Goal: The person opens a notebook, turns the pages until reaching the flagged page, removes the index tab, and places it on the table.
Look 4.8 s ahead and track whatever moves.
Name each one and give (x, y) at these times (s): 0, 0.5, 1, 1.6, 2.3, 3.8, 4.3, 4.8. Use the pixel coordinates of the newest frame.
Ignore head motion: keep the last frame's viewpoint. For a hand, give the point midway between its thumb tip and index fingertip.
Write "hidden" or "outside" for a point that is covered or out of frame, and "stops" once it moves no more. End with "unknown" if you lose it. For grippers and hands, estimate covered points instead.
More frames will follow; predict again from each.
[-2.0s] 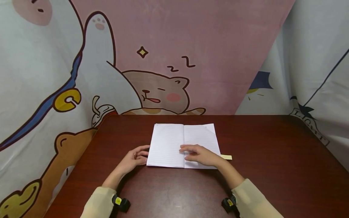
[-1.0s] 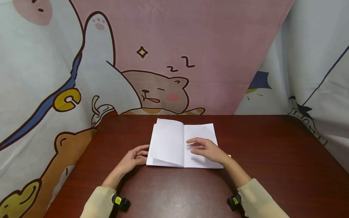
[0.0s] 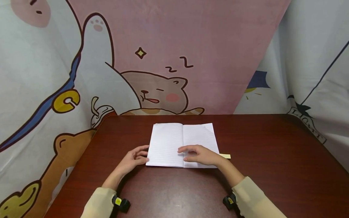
right hand: (184, 156) (190, 150) (199, 145) (212, 140) (216, 140) (218, 138) (220, 135) (220, 134)

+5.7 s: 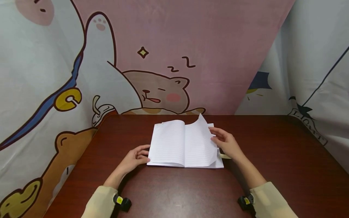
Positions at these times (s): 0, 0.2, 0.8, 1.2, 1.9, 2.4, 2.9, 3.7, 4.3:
right hand: (214, 134) (209, 136) (200, 145) (194, 147) (189, 147) (185, 151) (184, 153) (191, 147) (209, 138)

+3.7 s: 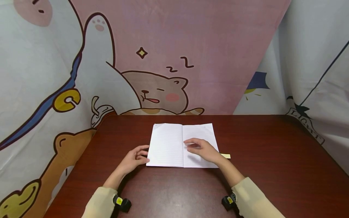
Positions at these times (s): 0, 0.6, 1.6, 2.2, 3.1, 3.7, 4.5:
right hand: (190, 146) (208, 138) (217, 140) (218, 140) (220, 140) (219, 137) (212, 134)

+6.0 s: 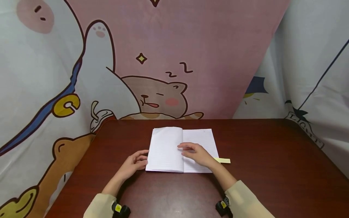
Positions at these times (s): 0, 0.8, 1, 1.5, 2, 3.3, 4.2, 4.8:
left hand: (152, 157) (153, 158) (153, 158) (153, 158) (153, 158) (190, 154) unknown
right hand: (183, 151) (196, 145) (207, 144) (219, 147) (222, 158) stops

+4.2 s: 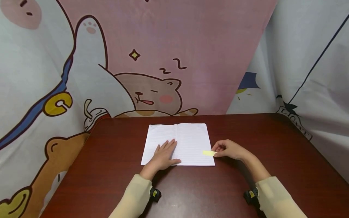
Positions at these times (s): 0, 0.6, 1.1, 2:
yellow index tab: (212, 153) (213, 154) (222, 150) (225, 150)
right hand: (217, 154) (218, 154) (227, 150) (233, 148)

